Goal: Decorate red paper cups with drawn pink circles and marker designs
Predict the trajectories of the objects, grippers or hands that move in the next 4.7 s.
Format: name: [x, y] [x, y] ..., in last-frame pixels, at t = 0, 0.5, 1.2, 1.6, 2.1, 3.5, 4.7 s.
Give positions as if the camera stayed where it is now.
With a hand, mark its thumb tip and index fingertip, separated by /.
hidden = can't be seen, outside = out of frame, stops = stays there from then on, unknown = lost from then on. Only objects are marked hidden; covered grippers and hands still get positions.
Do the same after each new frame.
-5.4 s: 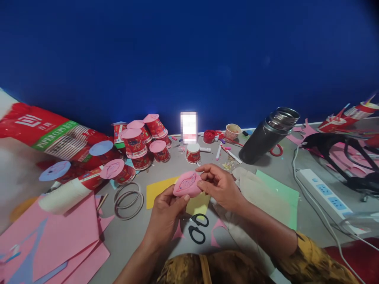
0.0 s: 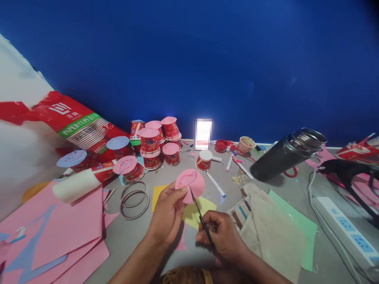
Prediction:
pink paper circle with drawing: [190, 184] [190, 185] [187, 183] [196, 185] [205, 189] [208, 193] [211, 210]
black-handled scissors: [201, 218] [202, 219] [212, 214] [242, 199] [239, 198] [244, 200] [244, 200]
left hand: [191, 186]/[187, 185] [191, 187]/[187, 187] [191, 187]/[189, 191] [198, 191]/[191, 198] [207, 198]/[198, 194] [212, 197]/[207, 201] [211, 201]/[207, 204]
right hand: [192, 237]/[202, 235] [192, 235]/[205, 233] [208, 229]/[215, 228] [242, 205]/[246, 209] [240, 198]/[239, 201] [210, 202]/[211, 206] [210, 201]/[212, 203]

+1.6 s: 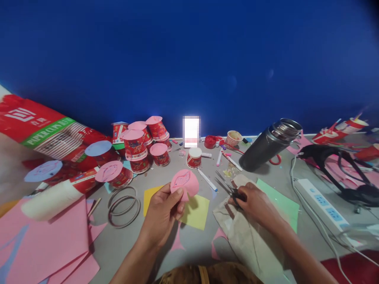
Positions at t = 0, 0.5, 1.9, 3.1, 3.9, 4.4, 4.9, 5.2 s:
pink paper circle with drawing: [185, 184] [195, 186] [199, 190] [203, 206] [201, 204] [201, 208] [199, 196] [196, 196]
left hand: [187, 189]/[182, 197] [197, 195]/[189, 192] [202, 194]/[199, 198] [202, 198]/[199, 201] [203, 197]/[197, 195] [203, 198]/[196, 201] [201, 194]/[194, 193] [203, 197]/[197, 193]
right hand: [233, 197]/[237, 200] [230, 190]/[229, 194] [201, 199]/[203, 203] [201, 198]/[203, 199] [203, 196]/[205, 199] [200, 198]/[201, 201] [210, 198]/[205, 198] [208, 197]/[204, 197]

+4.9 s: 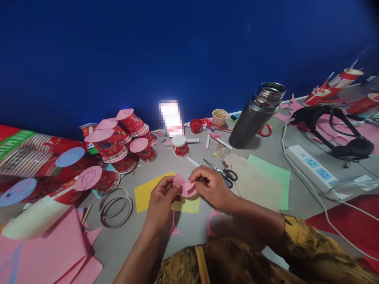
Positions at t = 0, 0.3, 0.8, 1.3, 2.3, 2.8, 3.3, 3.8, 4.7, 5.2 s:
pink paper circle with drawing: [185, 185] [182, 186] [184, 189] [186, 191] [184, 193] [183, 192] [182, 197] [184, 196] stops
white glue stick: [192, 140] [192, 140] [192, 140] [192, 140] [192, 140] [192, 140] [192, 140] [192, 140] [208, 187] [192, 203]
pale yellow paper sheet: [182, 200] [182, 200] [182, 200] [182, 200] [182, 200] [182, 200] [182, 200] [182, 200] [171, 198] [171, 199]
left hand: [185, 184]/[180, 184] [187, 186]/[183, 182] [176, 190]/[181, 188] [186, 203]/[187, 199] [180, 202]/[183, 204] [181, 199]/[183, 200] [181, 203]/[184, 203] [182, 199]/[182, 199] [180, 198]/[182, 198] [183, 197]/[186, 196]
right hand: [197, 184]/[192, 185] [195, 185]/[190, 185] [188, 181]/[190, 175] [192, 190]/[190, 185] [189, 192]/[185, 189] [205, 167]/[204, 169] [215, 159]/[216, 161] [207, 149]/[208, 151] [210, 190]/[208, 189] [190, 206]/[187, 206]

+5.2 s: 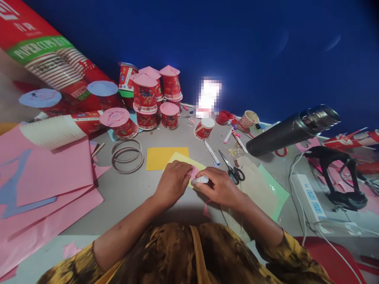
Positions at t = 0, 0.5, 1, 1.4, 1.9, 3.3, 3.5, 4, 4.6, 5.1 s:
pink paper circle with drawing: [193, 174] [194, 174] [194, 177] [194, 176] [194, 177] [193, 176] [193, 177] [190, 171] [197, 164] [201, 156]
white glue stick: [201, 181] [200, 181] [205, 179] [203, 181] [203, 180] [220, 174] [226, 163] [231, 155] [239, 148] [239, 148]
pale yellow paper sheet: [185, 170] [185, 169] [186, 169] [187, 169] [187, 169] [187, 169] [187, 169] [184, 166] [187, 164] [190, 160]
left hand: [191, 173]/[193, 173] [191, 174]/[193, 176] [191, 175]/[194, 175] [190, 174]/[193, 175] [190, 174]/[194, 175] [194, 181]/[195, 174] [196, 186]/[195, 174] [187, 170]/[190, 172] [188, 164]/[194, 165] [184, 153]/[187, 157]
right hand: [198, 183]/[195, 181] [198, 182]/[197, 184] [204, 179]/[202, 181] [200, 182]/[198, 184] [200, 182]/[198, 183] [219, 176]/[216, 174] [227, 167]/[224, 162] [234, 160]/[231, 155] [218, 163]/[206, 178] [209, 156]/[209, 162]

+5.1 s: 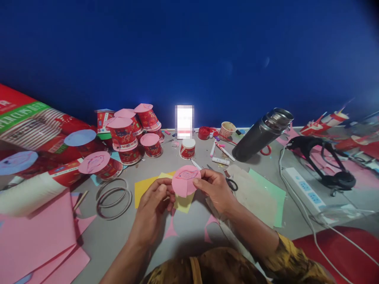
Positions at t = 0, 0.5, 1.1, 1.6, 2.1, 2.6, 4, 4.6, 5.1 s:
pink paper circle with drawing: [186, 181] [189, 181] [193, 194] [193, 188] [193, 187] [188, 188] [183, 195] stops
left hand: [168, 183]/[174, 185] [191, 188]/[186, 187] [193, 194]/[188, 195] [190, 192]/[188, 191] [191, 196]/[189, 190] [184, 188]/[182, 193] [177, 190]/[177, 198] [180, 190]/[179, 197] [182, 193]/[181, 197]
right hand: [192, 180]/[196, 185] [193, 181]/[197, 185] [197, 175]/[194, 187] [198, 177]/[199, 183] [198, 177]/[201, 183] [192, 184]/[198, 190] [192, 191]/[194, 197] [189, 192]/[192, 199] [188, 195]/[190, 199]

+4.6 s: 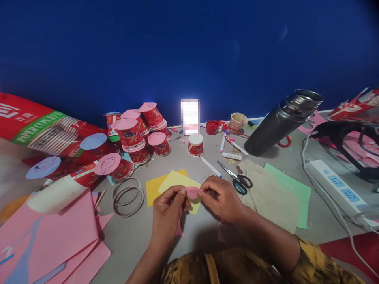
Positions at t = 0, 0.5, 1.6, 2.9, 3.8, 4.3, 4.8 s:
pink paper circle with drawing: [192, 192] [194, 195] [200, 199] [194, 194] [195, 195] [198, 191] [201, 192]
left hand: [189, 189]/[188, 196] [191, 192]/[190, 196] [197, 191]/[193, 198] [198, 192]/[200, 196] [190, 185]/[192, 196] [195, 187]/[194, 191] [197, 185]/[198, 189]
right hand: [198, 191]/[202, 198] [197, 193]/[199, 197] [202, 183]/[211, 196] [198, 194]/[203, 201] [199, 193]/[202, 197] [201, 188]/[206, 194] [205, 183]/[210, 188]

